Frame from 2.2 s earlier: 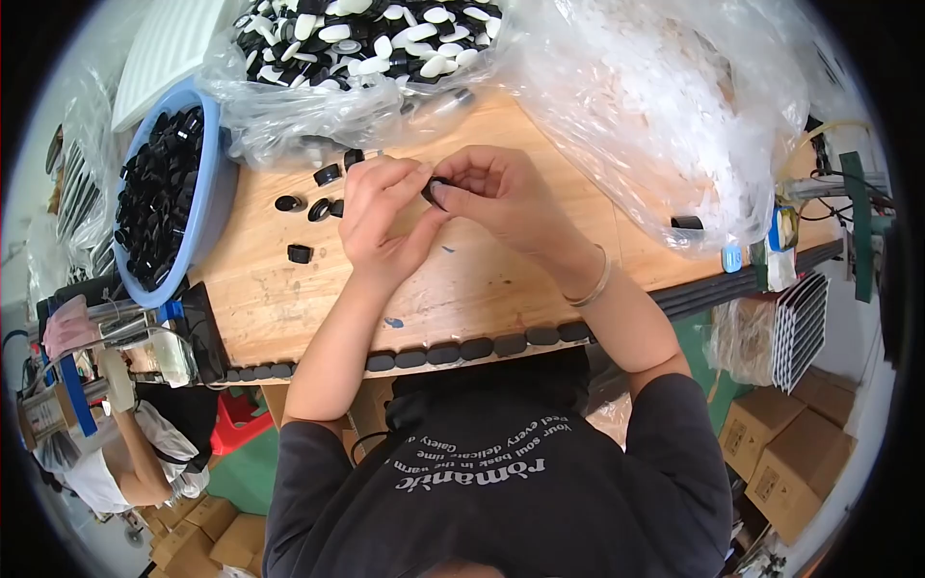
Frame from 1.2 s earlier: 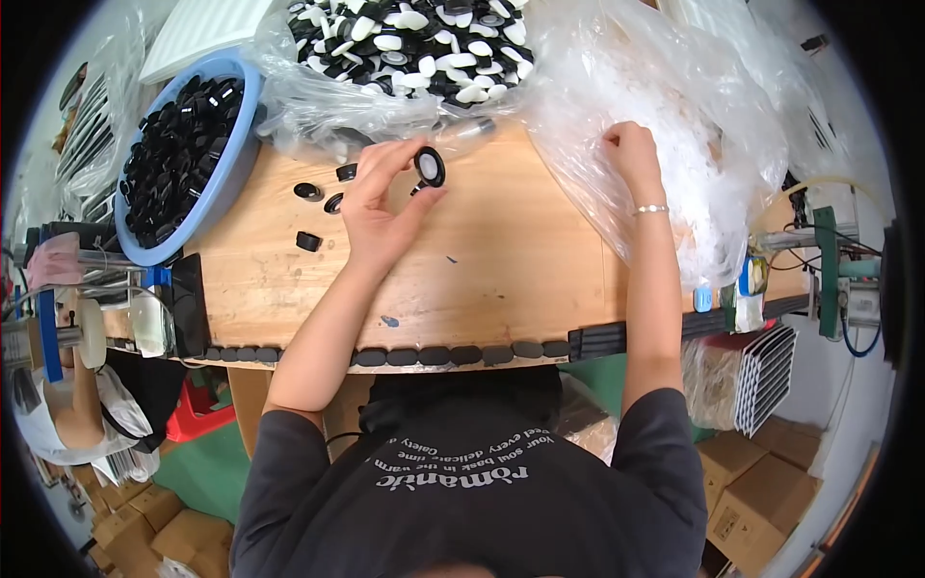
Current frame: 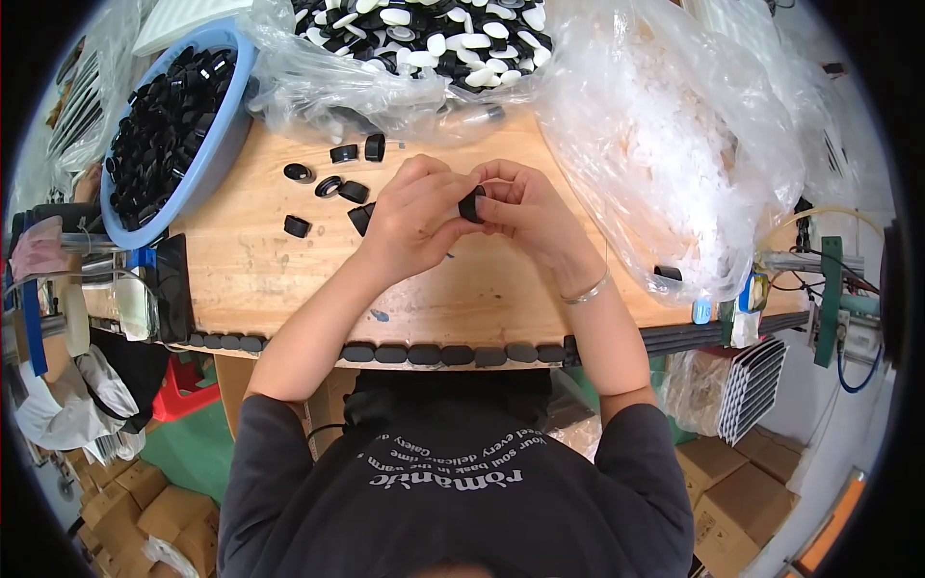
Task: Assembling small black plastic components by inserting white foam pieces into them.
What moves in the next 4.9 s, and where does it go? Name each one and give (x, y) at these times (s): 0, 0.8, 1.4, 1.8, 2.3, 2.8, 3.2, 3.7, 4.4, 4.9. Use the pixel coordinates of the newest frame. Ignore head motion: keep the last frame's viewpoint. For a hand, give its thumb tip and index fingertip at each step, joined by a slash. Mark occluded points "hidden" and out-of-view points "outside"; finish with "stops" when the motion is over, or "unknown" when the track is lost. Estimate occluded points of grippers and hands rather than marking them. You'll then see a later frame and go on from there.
black oval plastic cap: (473, 205) (491, 172) (511, 41) hidden hidden hidden hidden hidden hidden hidden
white oval insert: (469, 172) (462, 169) (484, 35) hidden hidden hidden hidden hidden hidden hidden
black oval plastic cap: hidden hidden (429, 174) (437, 166) (440, 177) (443, 189) (448, 191) (445, 193) (441, 182) (445, 180)
left hand: (473, 225)/(477, 180) (442, 170)/(445, 177) (436, 189)/(424, 169) (425, 192)/(425, 183) (440, 196)/(451, 171) (437, 198)/(455, 181) (444, 203)/(455, 184) (439, 203)/(455, 183) (448, 192)/(448, 171) (449, 190)/(445, 166)
right hand: (473, 201)/(468, 185) (492, 167)/(483, 152) (507, 59)/(508, 43) (529, 99)/(521, 80) (488, 177)/(491, 162) (477, 187)/(477, 170) stops

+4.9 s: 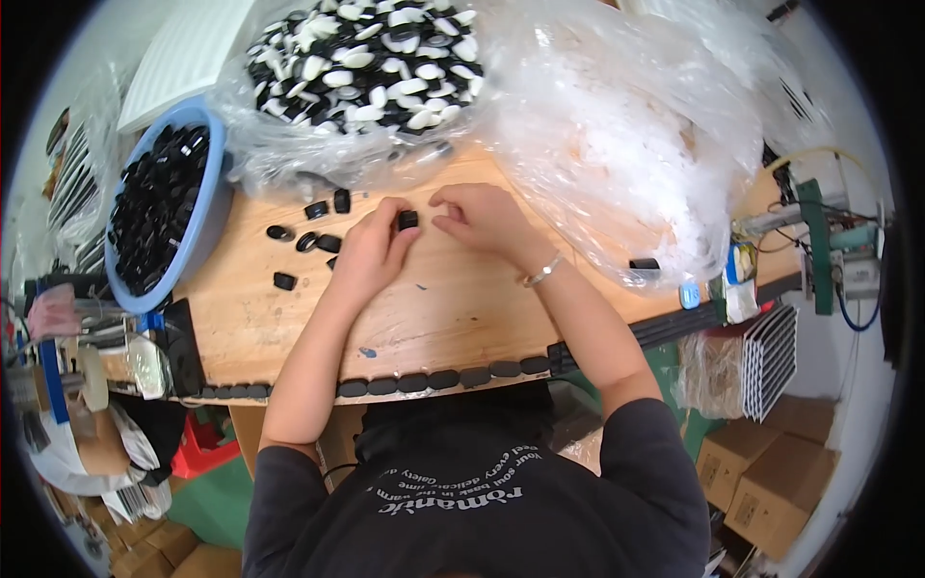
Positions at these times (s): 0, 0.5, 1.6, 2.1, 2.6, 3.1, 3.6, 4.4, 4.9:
right hand: (439, 219)/(437, 204) (447, 216)/(444, 203) (630, 97)/(649, 84) (596, 121)/(598, 104) (602, 121)/(620, 97) (580, 56)/(597, 49) (571, 85)/(574, 65) (655, 170)/(668, 158) (668, 190)/(668, 180)

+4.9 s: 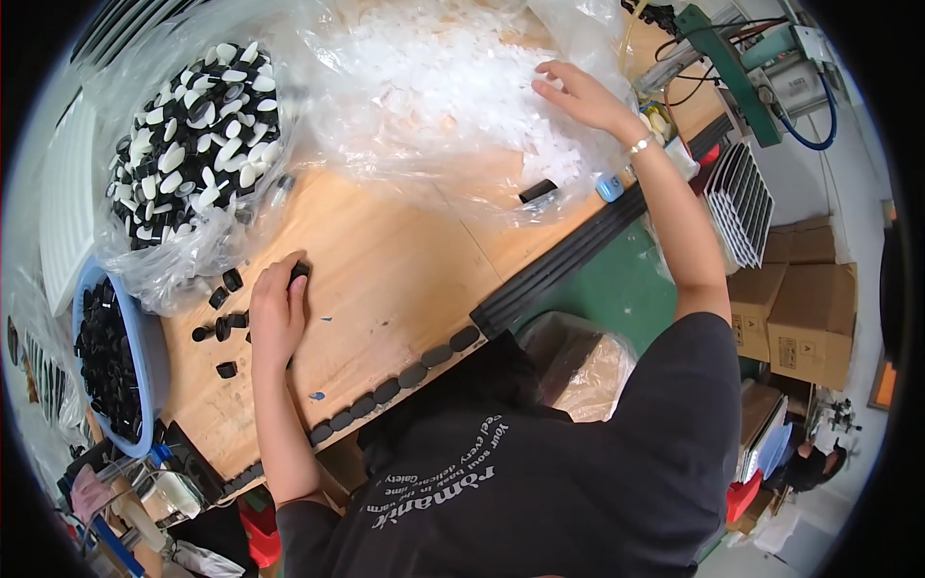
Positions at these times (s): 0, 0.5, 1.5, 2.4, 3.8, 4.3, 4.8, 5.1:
black oval plastic cap: (299, 272) (302, 273) (284, 273) (278, 279) stops
left hand: (298, 277)/(299, 256) (300, 279)/(301, 256) (290, 276)/(277, 265) (333, 410)/(279, 391) (331, 411)/(292, 398) (331, 419)/(296, 403) (212, 396)/(170, 393) (140, 339)/(109, 347)
right hand: (532, 94)/(535, 84) (561, 143)/(564, 118) (391, 242)/(388, 227) (336, 242)/(342, 244) (333, 230)/(348, 228) (333, 231)/(349, 231) (338, 239)/(349, 236) (341, 226)/(350, 223)

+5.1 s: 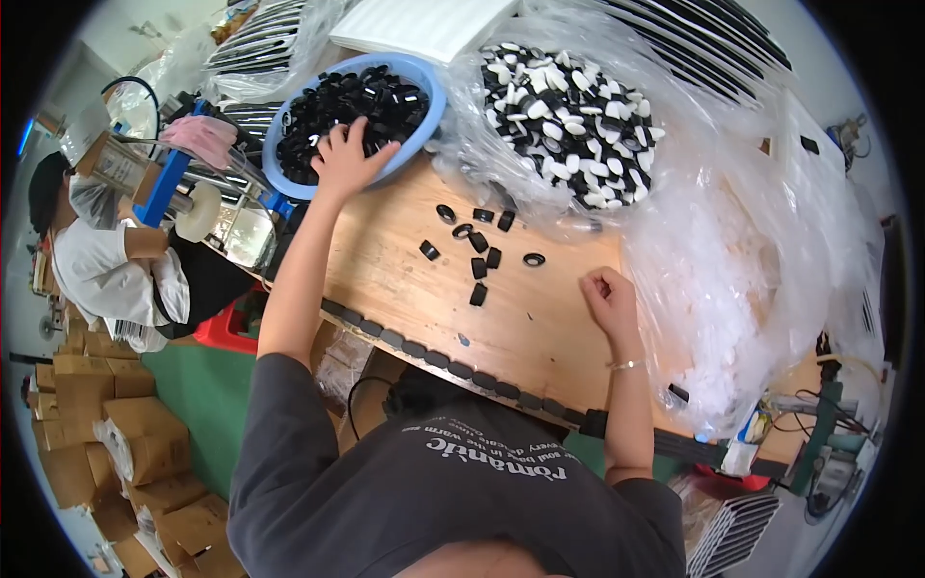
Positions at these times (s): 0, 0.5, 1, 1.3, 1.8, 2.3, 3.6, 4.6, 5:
handful of black plastic caps: hidden hidden (394, 115) (391, 103) (377, 98) (484, 206) (454, 244) hidden hidden
handful of black plastic caps: hidden hidden hidden hidden hidden hidden (377, 111) (472, 221) hidden
left hand: (392, 146)/(361, 114) (389, 119)/(353, 115) (376, 106)/(360, 117) (367, 93)/(362, 103) (355, 84)/(360, 82) (454, 191)/(464, 187) (364, 95)/(367, 101) (446, 212)/(448, 195) (528, 217)/(549, 180)
right hand: (584, 280)/(589, 285) (388, 158)/(392, 120) (382, 88)/(407, 86) (377, 81)/(391, 82) (360, 82)/(361, 79) (466, 195)/(471, 178) (372, 91)/(372, 97) (498, 242)/(501, 217) (609, 214)/(615, 196)

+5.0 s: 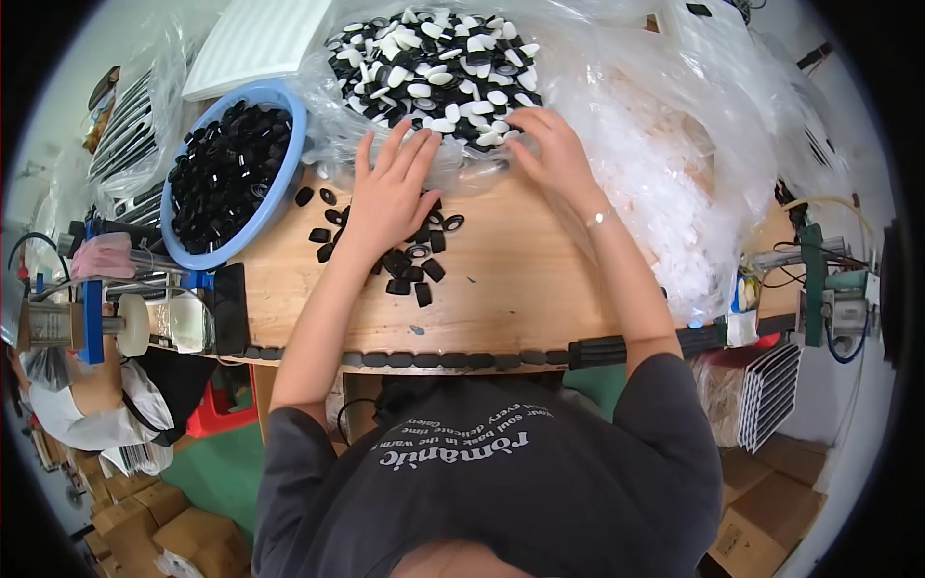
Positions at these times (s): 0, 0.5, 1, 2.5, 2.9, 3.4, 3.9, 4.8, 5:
left hand: (429, 186)/(433, 141) (385, 69)/(380, 57) (370, 180)/(354, 165) (373, 323)/(367, 321) (371, 326)/(365, 328) (360, 330)/(358, 324) (350, 315)/(354, 304) (445, 228)/(451, 212) (448, 233)/(459, 218)
right hand: (510, 149)/(510, 128) (540, 56)/(546, 54) (573, 90)/(572, 84) (535, 215)/(530, 211) (547, 195)/(541, 201) (520, 216)/(520, 225) (524, 219)/(527, 218) (513, 225)/(522, 223) (586, 185)/(598, 179)

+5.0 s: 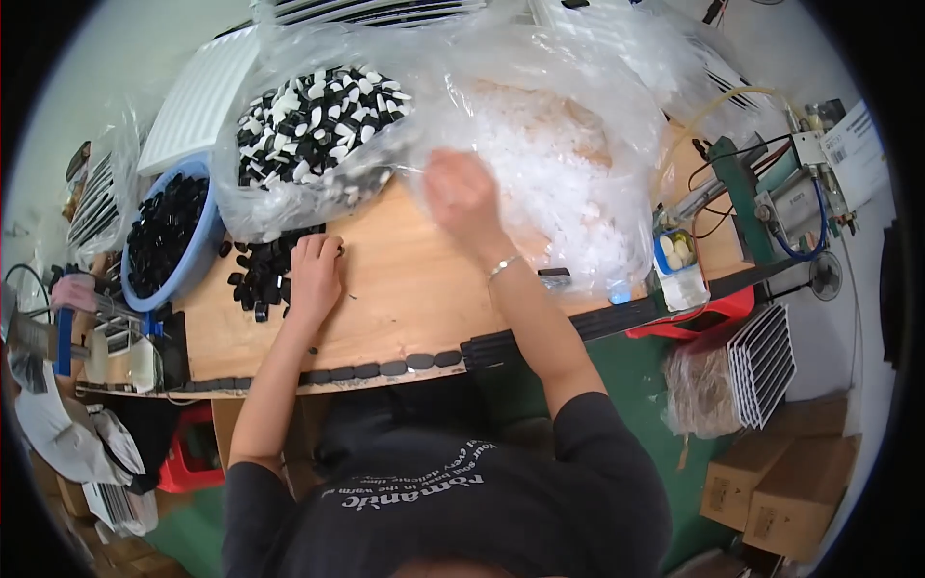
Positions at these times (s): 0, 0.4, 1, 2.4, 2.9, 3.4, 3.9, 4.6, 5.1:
black oval plastic cap: (340, 250) (366, 259) hidden hidden hidden hidden hidden hidden hidden
clear bag of white inserts: (542, 173) (542, 173) (542, 173) (531, 176) (526, 178) (516, 172) (523, 169) stops
left hand: (336, 260)/(339, 243) (361, 266)/(365, 251) (351, 265)/(359, 249) (428, 173)/(433, 172) (464, 183)/(472, 177) (454, 167)/(457, 156) (450, 155)/(455, 136) (466, 156)/(478, 130) (492, 196)/(514, 181)
right hand: (430, 178)/(441, 170) (359, 196)/(376, 152) (516, 210)/(518, 200) (440, 81)/(429, 74) (440, 98)/(430, 91) (476, 61)/(476, 57) (523, 103)/(536, 95) (552, 148)/(553, 122) (571, 213)/(559, 183)

